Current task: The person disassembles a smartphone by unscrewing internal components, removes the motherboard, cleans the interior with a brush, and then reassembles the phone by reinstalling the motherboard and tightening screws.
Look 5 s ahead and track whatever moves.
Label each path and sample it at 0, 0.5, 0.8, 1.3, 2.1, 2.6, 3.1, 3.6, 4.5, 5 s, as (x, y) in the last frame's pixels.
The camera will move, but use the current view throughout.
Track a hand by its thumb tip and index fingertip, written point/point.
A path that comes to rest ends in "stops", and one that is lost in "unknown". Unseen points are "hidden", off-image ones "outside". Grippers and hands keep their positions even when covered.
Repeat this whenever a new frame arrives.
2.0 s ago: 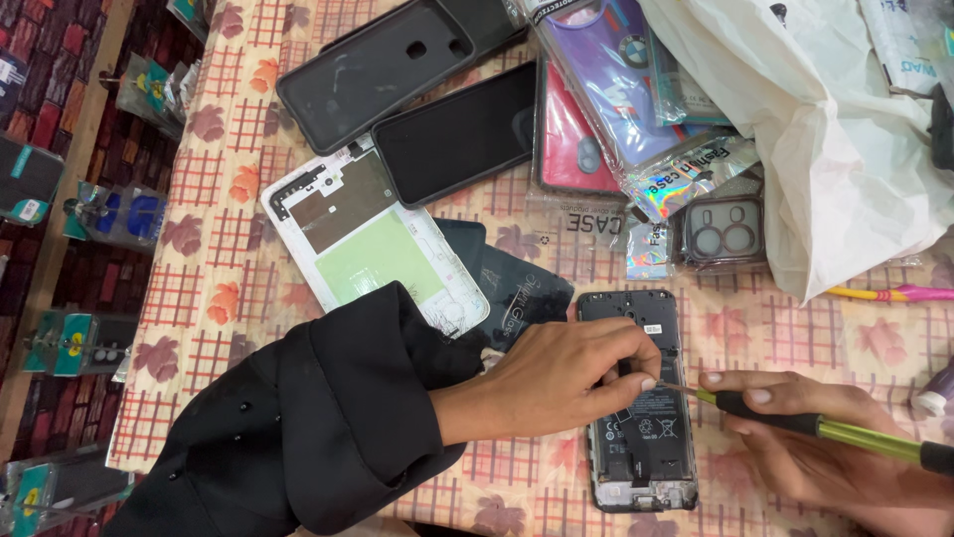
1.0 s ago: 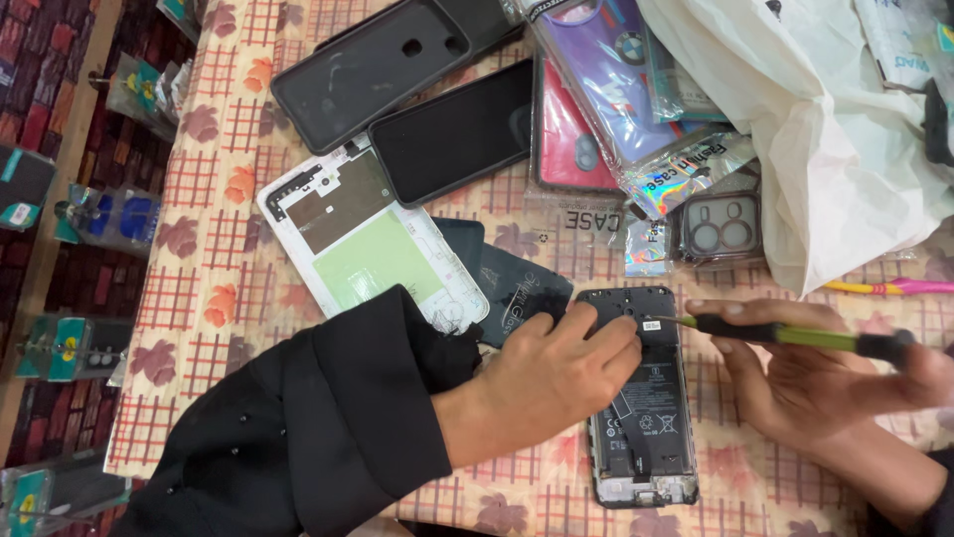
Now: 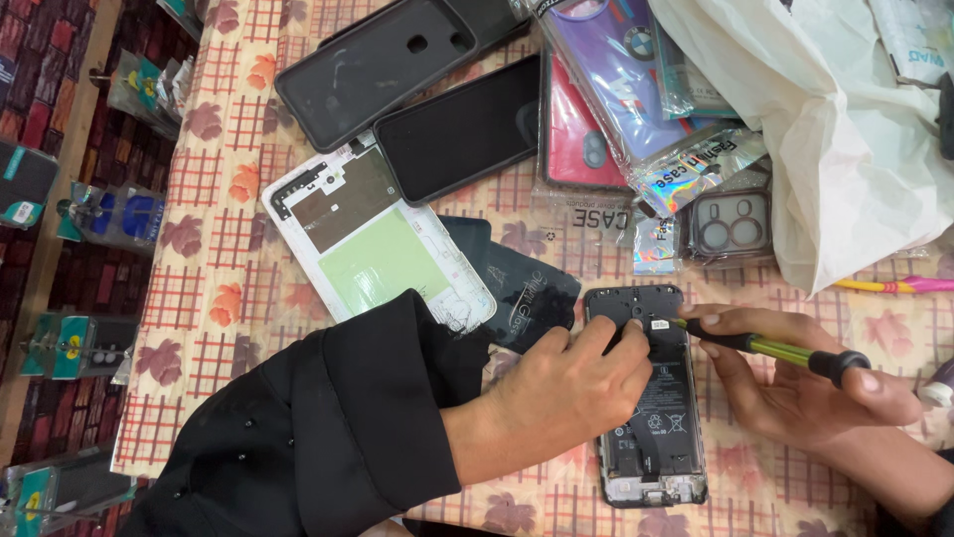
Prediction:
green and black screwdriver: (763, 345) (759, 337) (764, 339) (762, 337) (746, 325) (709, 322) (715, 326) (706, 338) (741, 327) (726, 333)
left hand: (617, 374)/(619, 352) (618, 372)/(622, 348) (619, 370)/(618, 355) (619, 368)/(618, 347) (619, 368)/(615, 351) (621, 373)/(628, 344) (617, 363)/(632, 332) (613, 367)/(633, 333) (625, 409)/(611, 271) (624, 410)/(604, 281)
right hand: (740, 370)/(738, 320) (717, 361)/(804, 338) (721, 355)/(767, 321) (715, 348)/(821, 351) (711, 345)/(804, 321) (688, 340)/(761, 297) (725, 349)/(719, 316) (700, 351)/(717, 326) (710, 362)/(782, 324) (709, 358)/(779, 328)

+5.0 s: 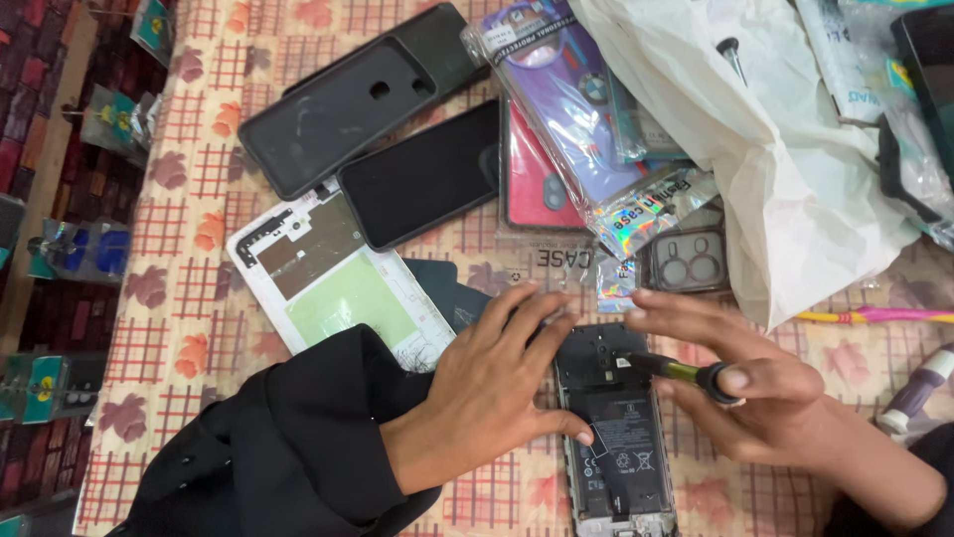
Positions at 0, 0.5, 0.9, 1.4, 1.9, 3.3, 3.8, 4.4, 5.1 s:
green and black screwdriver: (677, 371) (694, 358) (676, 413) (708, 372) (691, 328) (739, 363) (714, 383) (715, 381) (704, 353)
left hand: (587, 448)/(563, 318) (592, 440)/(563, 319) (579, 393)/(567, 326) (578, 402)/(563, 323) (578, 398)/(561, 322) (577, 393)/(561, 319) stops
right hand: (665, 394)/(722, 369) (661, 382)/(739, 350) (705, 445)/(657, 379) (681, 404)/(655, 357) (651, 364)/(719, 348) (681, 360)/(731, 325) (787, 402)/(684, 365) (789, 398)/(677, 359) (681, 381)/(689, 324)

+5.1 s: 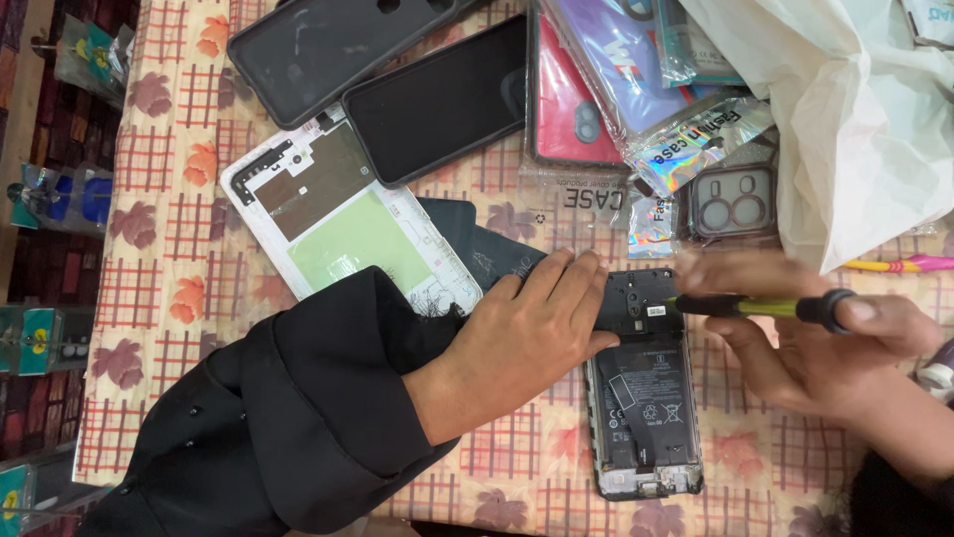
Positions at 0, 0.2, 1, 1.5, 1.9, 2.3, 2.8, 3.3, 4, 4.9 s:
green and black screwdriver: (756, 306) (744, 305) (756, 301) (743, 324) (737, 324) (749, 320) (733, 317) (732, 323) (734, 316) (738, 312)
right hand: (723, 336)/(744, 273) (707, 319)/(808, 286) (706, 320)/(817, 289) (707, 343)/(795, 299) (719, 336)/(771, 313) (750, 332)/(746, 315) (719, 340)/(781, 322) (703, 339)/(813, 317) (706, 338)/(796, 313) (698, 331)/(788, 302)

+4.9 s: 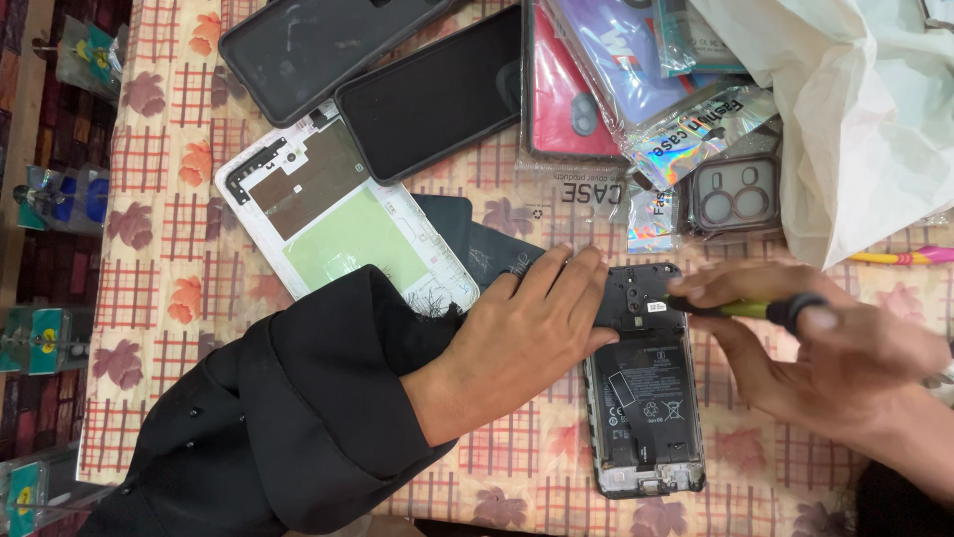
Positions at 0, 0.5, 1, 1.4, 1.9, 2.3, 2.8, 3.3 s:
green and black screwdriver: (739, 309) (739, 301) (743, 300) (734, 308) (781, 303) (751, 312) (733, 321) (740, 300)
left hand: (606, 341)/(593, 265) (603, 339)/(592, 266) (605, 334)/(589, 262) (606, 338)/(604, 263) (613, 307)/(642, 276) (613, 341)/(615, 261) (621, 341)/(616, 267) (608, 357)/(619, 261)
right hand: (699, 328)/(790, 299) (702, 309)/(787, 271) (710, 315)/(787, 273) (689, 328)/(789, 291) (734, 322)/(823, 294) (728, 339)/(782, 305) (672, 336)/(777, 315) (709, 324)/(802, 286)

